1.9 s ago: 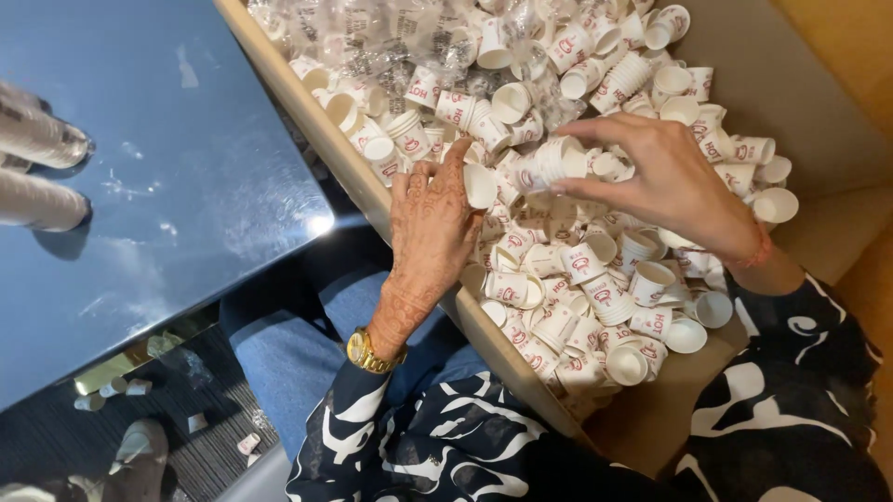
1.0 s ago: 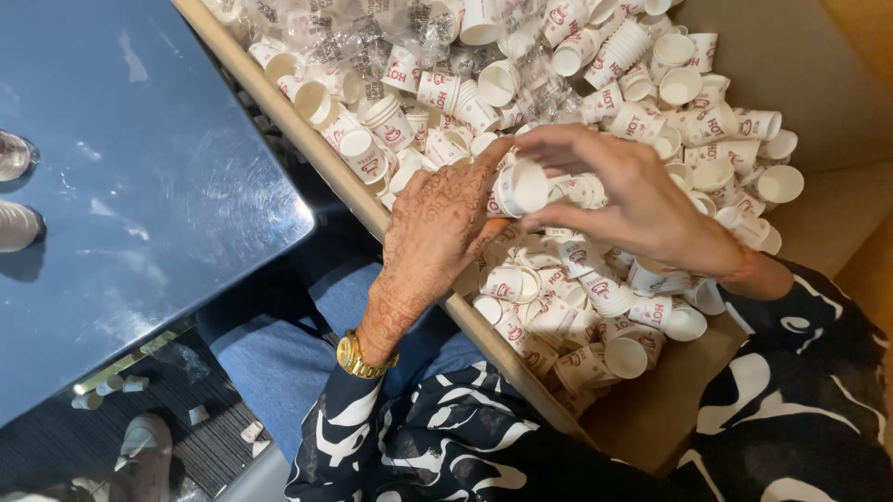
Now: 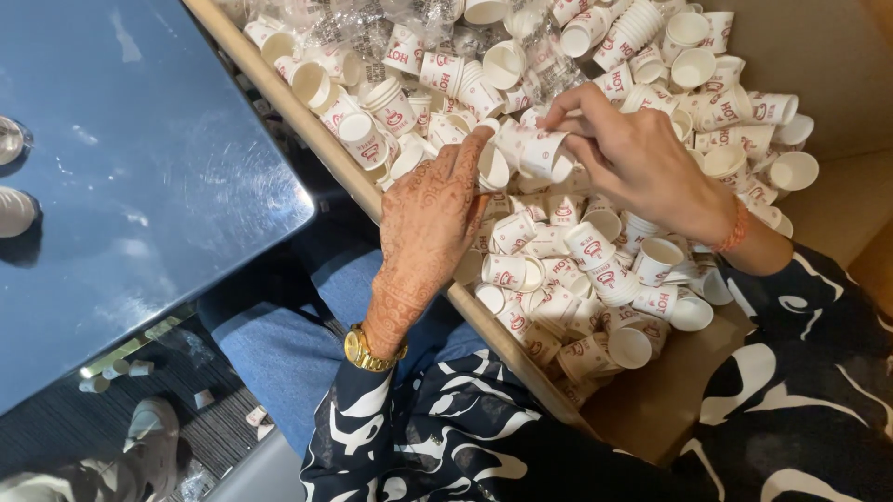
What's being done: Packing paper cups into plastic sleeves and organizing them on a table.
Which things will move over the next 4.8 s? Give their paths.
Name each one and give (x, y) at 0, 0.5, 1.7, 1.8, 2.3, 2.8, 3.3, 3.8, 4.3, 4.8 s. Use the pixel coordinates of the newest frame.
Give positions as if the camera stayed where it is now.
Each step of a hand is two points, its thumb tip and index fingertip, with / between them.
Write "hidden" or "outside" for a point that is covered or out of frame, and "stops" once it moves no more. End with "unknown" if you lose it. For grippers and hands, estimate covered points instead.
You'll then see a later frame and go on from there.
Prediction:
stack of nested paper cups: (488, 167) (517, 193) (485, 180) (489, 181) (495, 174) (495, 181) (498, 193) (491, 167) (489, 166) (495, 171)
white paper cup with red print: hidden hidden hidden hidden hidden hidden hidden hidden (532, 116) (558, 112)
left hand: (485, 199)/(481, 136) (518, 227)/(527, 142) (497, 208)/(462, 143) (496, 212)/(468, 148) (498, 208)/(488, 123) (493, 209)/(496, 134) (499, 219)/(498, 119) (487, 200)/(479, 134) (487, 203)/(475, 142) (488, 205)/(484, 121)
right hand: (567, 136)/(558, 116) (531, 165)/(529, 124) (523, 159)/(519, 115) (520, 152)/(522, 108) (521, 179)/(504, 157) (513, 182)/(511, 145) (522, 202)/(520, 114) (526, 162)/(518, 102) (530, 141)/(540, 101) (575, 133)/(577, 82)

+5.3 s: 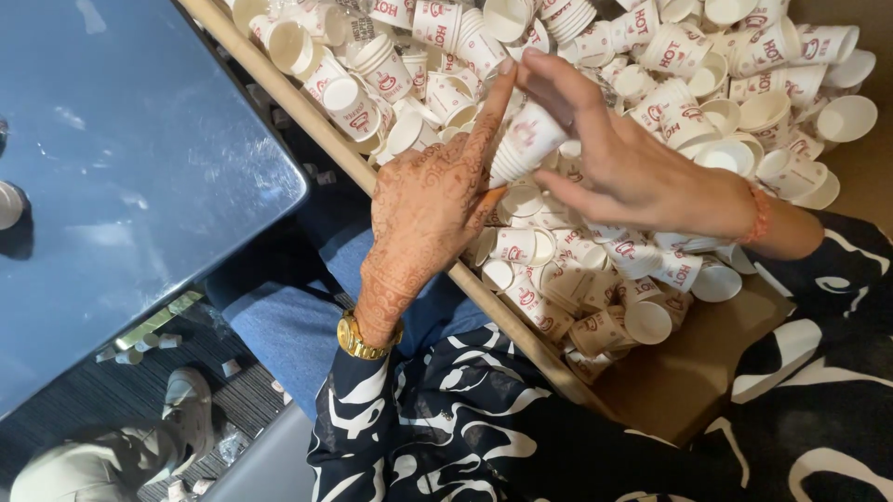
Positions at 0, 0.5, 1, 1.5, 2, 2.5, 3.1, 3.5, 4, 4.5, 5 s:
stack of nested paper cups: (508, 160) (497, 134) (497, 138) (512, 156) (510, 151) (505, 148) (504, 142) (504, 145) (500, 140) (503, 139) (502, 154)
crumpled clear plastic sleeve: hidden (567, 77) (601, 34) (544, 127) hidden hidden hidden hidden hidden hidden hidden
white paper cup with red print: hidden hidden hidden hidden (558, 170) (558, 170) (557, 154) (577, 90) hidden hidden hidden
white paper cup with red print: hidden hidden hidden hidden hidden hidden hidden hidden hidden (523, 103) (521, 127)
left hand: (499, 195)/(497, 72) (500, 168)/(499, 104) (496, 175)/(496, 101) (498, 198)/(508, 100) (502, 187)/(498, 93) (499, 196)/(486, 87) (495, 182)/(496, 90) (498, 185)/(500, 91) (493, 180)/(494, 84) (490, 183)/(494, 86) (495, 197)/(479, 73)
right hand: (541, 166)/(530, 64) (525, 141)/(522, 87) (564, 114)/outside (555, 155)/(533, 80) (567, 119)/(546, 92) (550, 121)/(545, 117) (556, 156)/(566, 135) (568, 144)/(604, 105) (555, 123)/(535, 101) (540, 129)/(522, 105) (560, 116)/(535, 64)

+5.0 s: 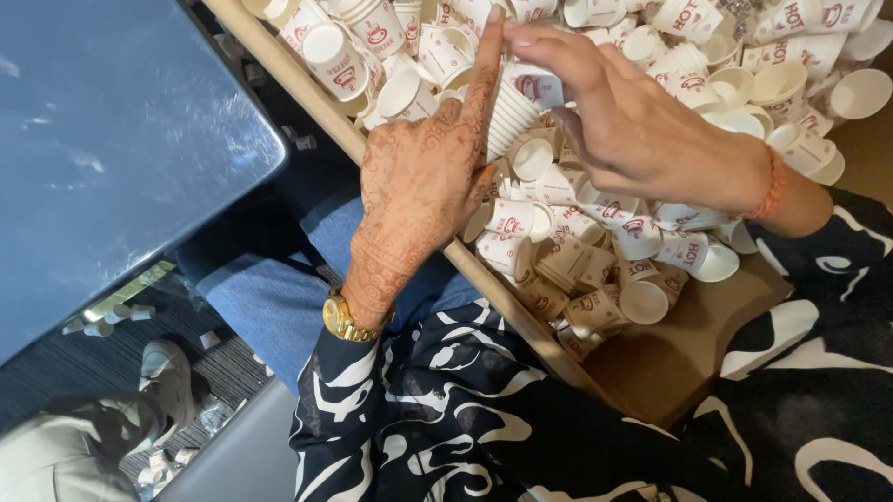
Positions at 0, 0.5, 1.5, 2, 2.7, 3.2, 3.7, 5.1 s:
stack of nested paper cups: (509, 119) (521, 131) (526, 110) (506, 85) (480, 54) (488, 64) (511, 99) (521, 126)
white paper cup with red print: hidden hidden hidden hidden hidden (528, 76) (540, 46) hidden
left hand: (499, 166)/(488, 22) (501, 181)/(481, 31) (493, 158)/(524, 39) (497, 134)/(488, 17) (477, 105)/(440, 10) (470, 118)/(449, 11) (488, 139)/(492, 28) (490, 176)/(520, 48)
right hand: (576, 75)/(553, 11) (593, 119)/outside (543, 149)/(532, 21) (525, 148)/(551, 102) (498, 170)/(491, 128) (539, 93)/(553, 72) (580, 44)/(580, 35) (564, 108)/(541, 42)

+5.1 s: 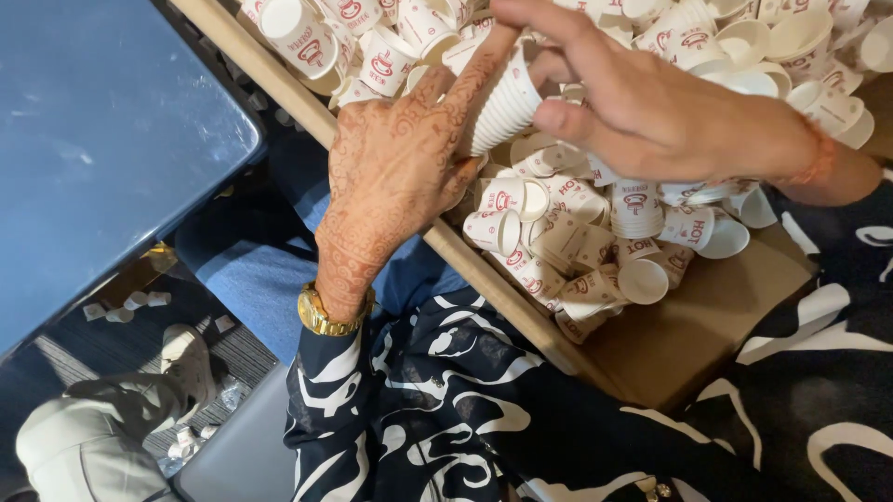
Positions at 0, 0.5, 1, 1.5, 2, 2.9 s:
stack of nested paper cups: (505, 106) (479, 65) (500, 98) (499, 109) (497, 84) (514, 111)
white paper cup with red print: hidden (564, 48) (551, 52) (532, 58) (523, 40) hidden
white paper cup with red print: (493, 230) (493, 230) (493, 230) (493, 230) (493, 230) (552, 72)
left hand: (476, 161)/(499, 20) (483, 142)/outside (476, 153)/(490, 12) (491, 154)/(490, 15) (481, 147)/(464, 12) (472, 156)/(514, 33)
right hand: (549, 85)/(522, 13) (550, 72)/(582, 47) unknown

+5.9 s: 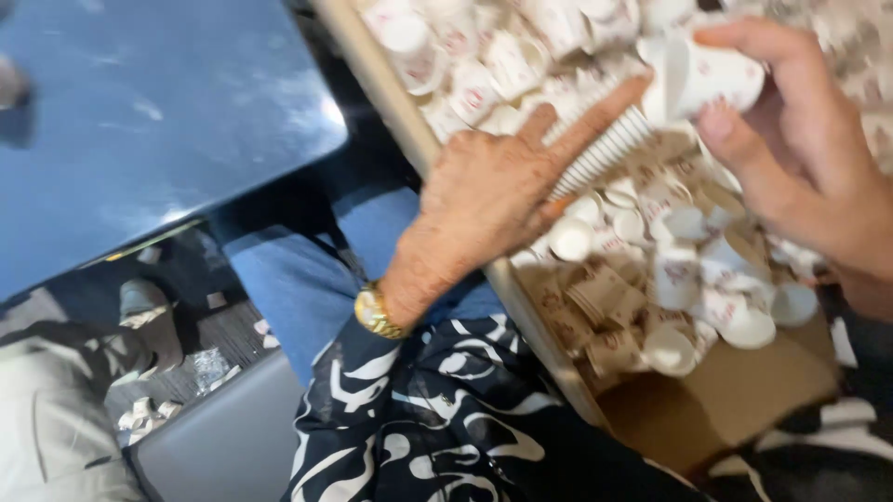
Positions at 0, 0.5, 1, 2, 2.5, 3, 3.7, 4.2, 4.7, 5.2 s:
stack of nested paper cups: (603, 151) (673, 63) (611, 125) (615, 101) (622, 94) (630, 139) (588, 119) (595, 116) (600, 117) (630, 151)
white paper cup with red print: hidden hidden hidden hidden hidden hidden hidden hidden (725, 56) (734, 77)
white paper cup with red print: hidden hidden hidden hidden hidden hidden hidden hidden (772, 9) (747, 26)
left hand: (579, 187)/(629, 82) outside (595, 191)/(608, 47) (595, 167)/(615, 23) (602, 163)/(620, 12) (589, 193)/(651, 57) (578, 199)/(602, 43) (579, 188)/(598, 31) (583, 185)/(604, 33) (580, 178)/(660, 82)

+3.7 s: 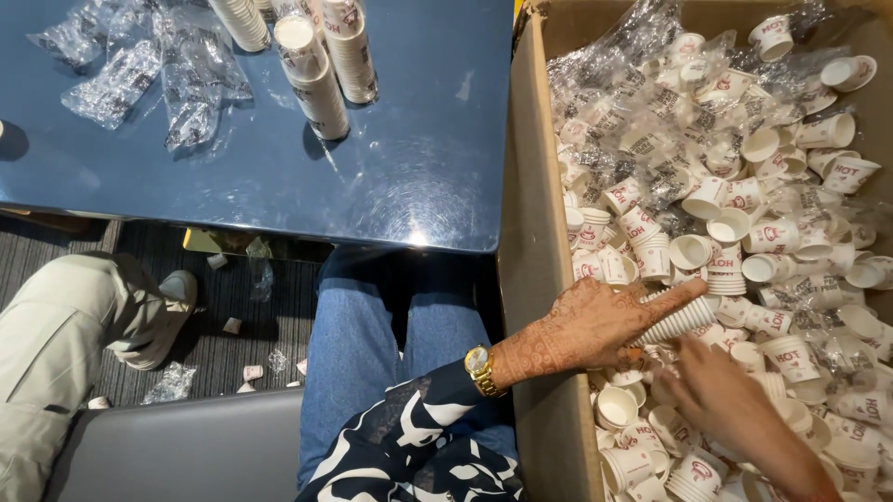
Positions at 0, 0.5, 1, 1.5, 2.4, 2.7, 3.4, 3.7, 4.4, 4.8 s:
stack of nested paper cups: (674, 319) (681, 319) (683, 322) (688, 356) (676, 344) (690, 374) (701, 385) (705, 382) (706, 314) (697, 323)
white paper cup with red print: hidden hidden (760, 332) (752, 355) hidden hidden hidden hidden hidden hidden
white paper cup with red print: hidden hidden hidden hidden (732, 346) (734, 390) hidden hidden hidden hidden
white paper cup with red print: hidden hidden (794, 319) (767, 327) (774, 303) (758, 349) (767, 358) (760, 366) hidden hidden
white paper cup with red print: hidden hidden hidden hidden hidden hidden hidden hidden (685, 351) (739, 352)
left hand: (641, 371)/(704, 281) (645, 362)/(706, 274) (648, 362)/(709, 277) (638, 360)/(726, 321) (620, 357)/(713, 315) (626, 373)/(730, 360) (656, 408)/(720, 341) (664, 408)/(733, 337) (707, 355)/(708, 268) (694, 372)/(703, 273)
right hand: (671, 378)/(674, 364) (647, 395)/(650, 372) (770, 358)/(784, 333) (751, 369)/(763, 345) (725, 338)/(763, 309) (766, 358)/(770, 342) (762, 385)/(745, 362) (740, 408)/(737, 384) (693, 374)/(704, 343) (725, 369)/(744, 361)

